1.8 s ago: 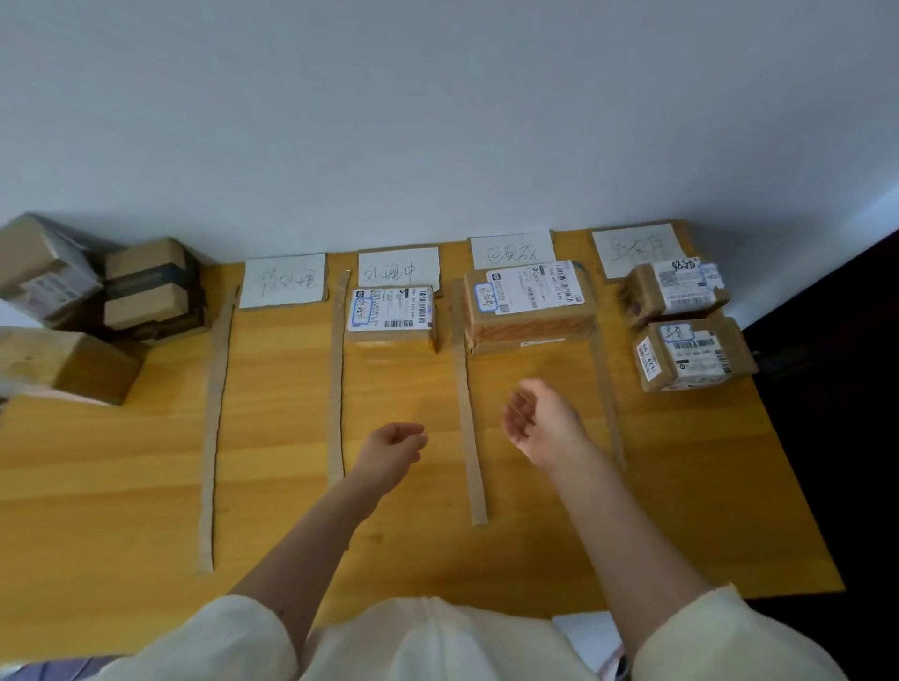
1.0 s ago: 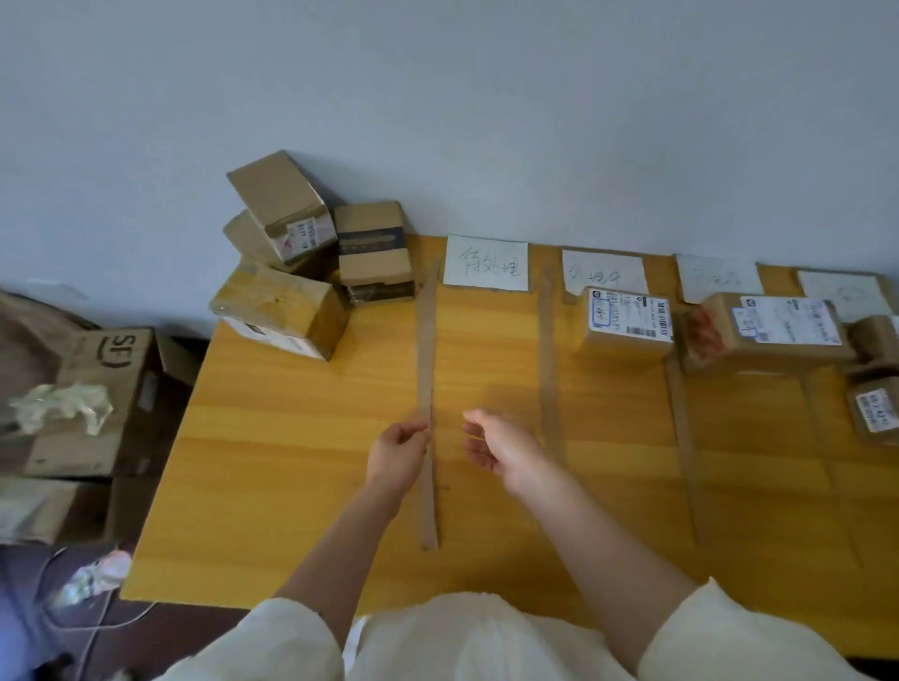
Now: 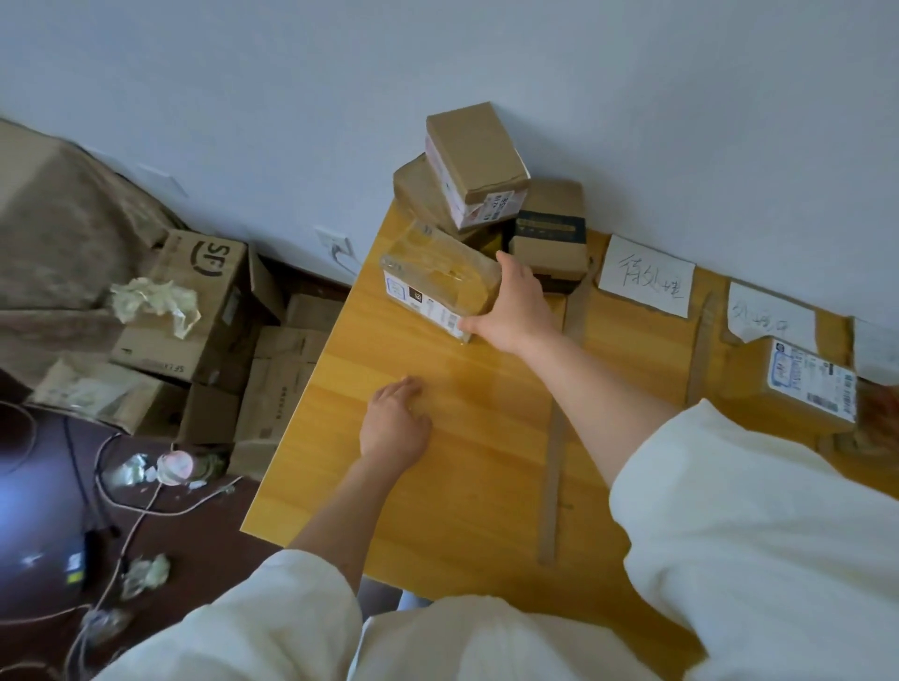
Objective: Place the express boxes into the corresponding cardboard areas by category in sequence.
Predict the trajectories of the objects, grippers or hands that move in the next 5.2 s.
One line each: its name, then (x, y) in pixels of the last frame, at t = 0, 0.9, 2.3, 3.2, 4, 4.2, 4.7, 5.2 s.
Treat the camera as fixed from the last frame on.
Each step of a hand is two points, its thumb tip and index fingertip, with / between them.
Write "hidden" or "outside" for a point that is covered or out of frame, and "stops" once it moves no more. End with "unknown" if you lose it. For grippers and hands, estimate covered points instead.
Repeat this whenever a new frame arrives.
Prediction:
cardboard box with yellowish tape: (441, 279) (492, 325) (596, 374) (731, 449) outside outside stops
left hand: (421, 412)/(417, 379) (418, 378)/(409, 357) (610, 408)/(563, 394) (671, 446)/(646, 449) (824, 541)/(780, 523) (824, 539)/(777, 520) (826, 535)/(785, 518) (755, 505)/(721, 493)
right hand: (455, 321)/(501, 250) (507, 350)/(565, 284) (660, 407)/(658, 389) (799, 496)/(757, 488) outside outside outside (803, 508)/(800, 522)

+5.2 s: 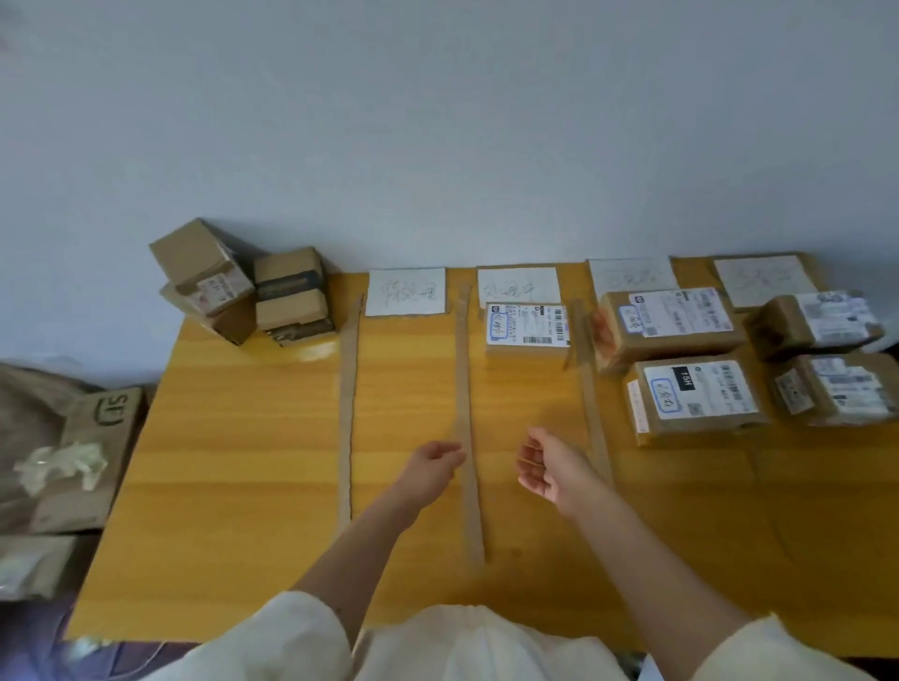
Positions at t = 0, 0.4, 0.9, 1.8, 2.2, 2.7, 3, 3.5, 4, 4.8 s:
cardboard box with pink-white end label: (201, 265) (201, 265) (201, 265) (195, 252) (255, 291) (332, 335) (365, 355) (379, 382) (393, 375) (545, 410)
left hand: (464, 446)/(460, 447) (341, 420)/(347, 422) (201, 351)/(188, 340) (178, 314)/(179, 312) (169, 300)/(196, 303) (255, 318)/(291, 339) (292, 347)/(321, 357) (317, 350)/(341, 365) (357, 371)/(374, 377) (401, 430)/(401, 435)
right hand: (525, 434)/(521, 447) (381, 390)/(385, 398) (199, 309)/(249, 271) (162, 286)/(209, 236) (242, 340)/(259, 257) (360, 380)/(323, 310) (366, 347)/(437, 323) (401, 384)/(404, 390) (393, 414)/(403, 406) (532, 408)/(535, 419)

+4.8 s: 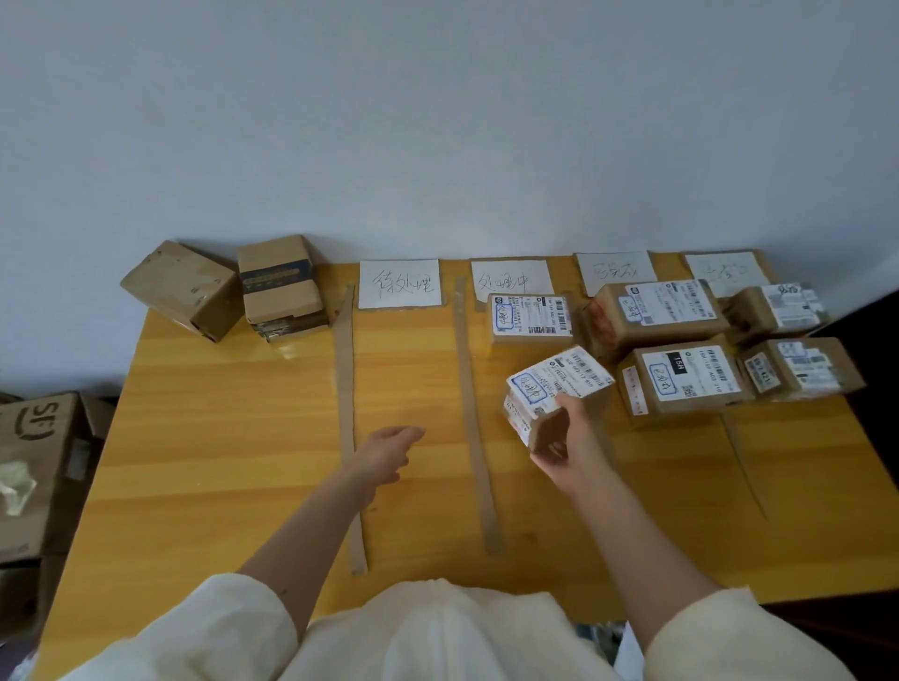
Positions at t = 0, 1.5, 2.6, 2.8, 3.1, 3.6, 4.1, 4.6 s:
cardboard box with pink-white end label: (558, 397) (539, 379) stops
cardboard box with black tape: (281, 285) (281, 285) (269, 269) (270, 282) (268, 312) (342, 337) (374, 376) (383, 415)
left hand: (423, 424)/(415, 430) (241, 403)/(235, 394) (245, 416)/(232, 394) (246, 411)/(238, 397) (231, 378)/(263, 388) (287, 354)/(323, 358) (330, 378)/(350, 384) (348, 406)/(362, 418)
right hand: (552, 396)/(549, 407) (274, 352)/(328, 321) (235, 315)/(304, 264) (239, 329)/(309, 275) (270, 325)/(288, 338) (401, 347)/(343, 380) (436, 370)/(405, 402) (396, 404)/(400, 428)

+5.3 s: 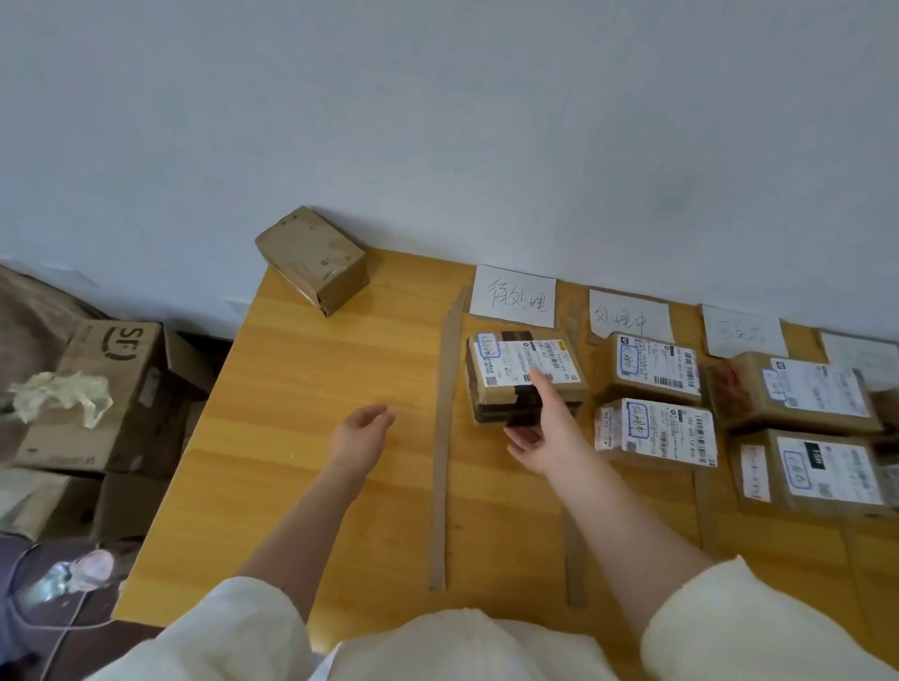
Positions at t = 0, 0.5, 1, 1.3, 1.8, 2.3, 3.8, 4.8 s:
cardboard box with black tape: (524, 374) (520, 345) (529, 337) stops
worn cardboard box with clear tape: (312, 258) (312, 258) (312, 258) (314, 256) (327, 266) (355, 291) (483, 389) (530, 398)
left hand: (388, 410)/(388, 408) (361, 402)/(356, 390) (320, 398)/(301, 365) (315, 402)/(288, 364) (314, 402)/(287, 364) (320, 399)/(299, 373) (507, 402)/(477, 403) (464, 416)/(477, 408)
right hand: (525, 371)/(522, 402) (513, 343)/(508, 372) (388, 332)/(404, 344) (300, 287)/(354, 241) (297, 301)/(362, 255) (324, 329)/(396, 277) (540, 455)/(556, 410) (527, 491)/(624, 409)

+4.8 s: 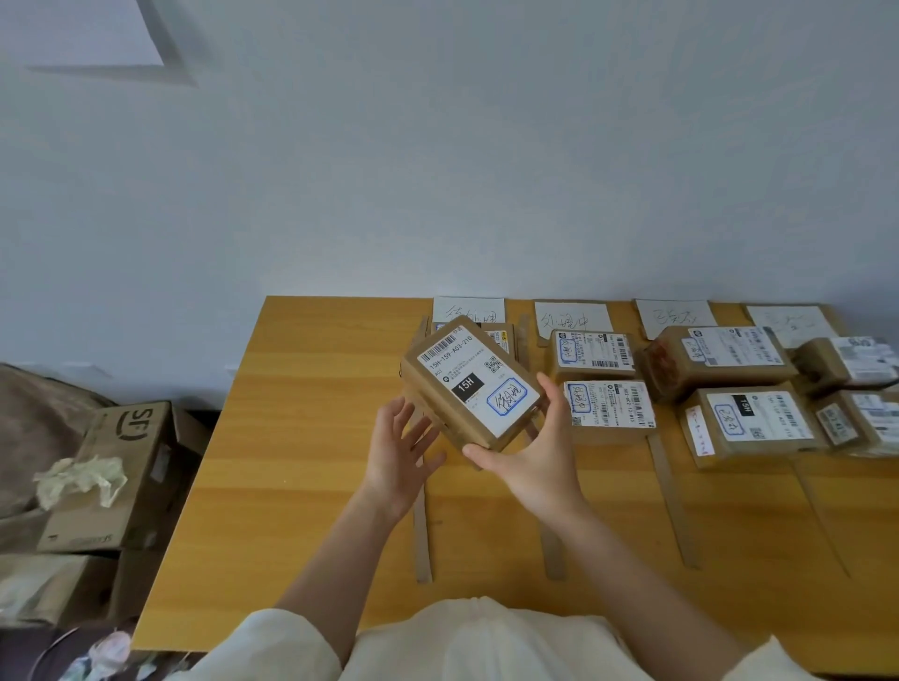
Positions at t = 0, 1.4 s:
worn cardboard box with clear tape: (471, 386) (487, 442)
left hand: (408, 401)/(426, 400) (430, 429)/(425, 442)
right hand: (462, 449)/(534, 374) (506, 441)/(504, 463)

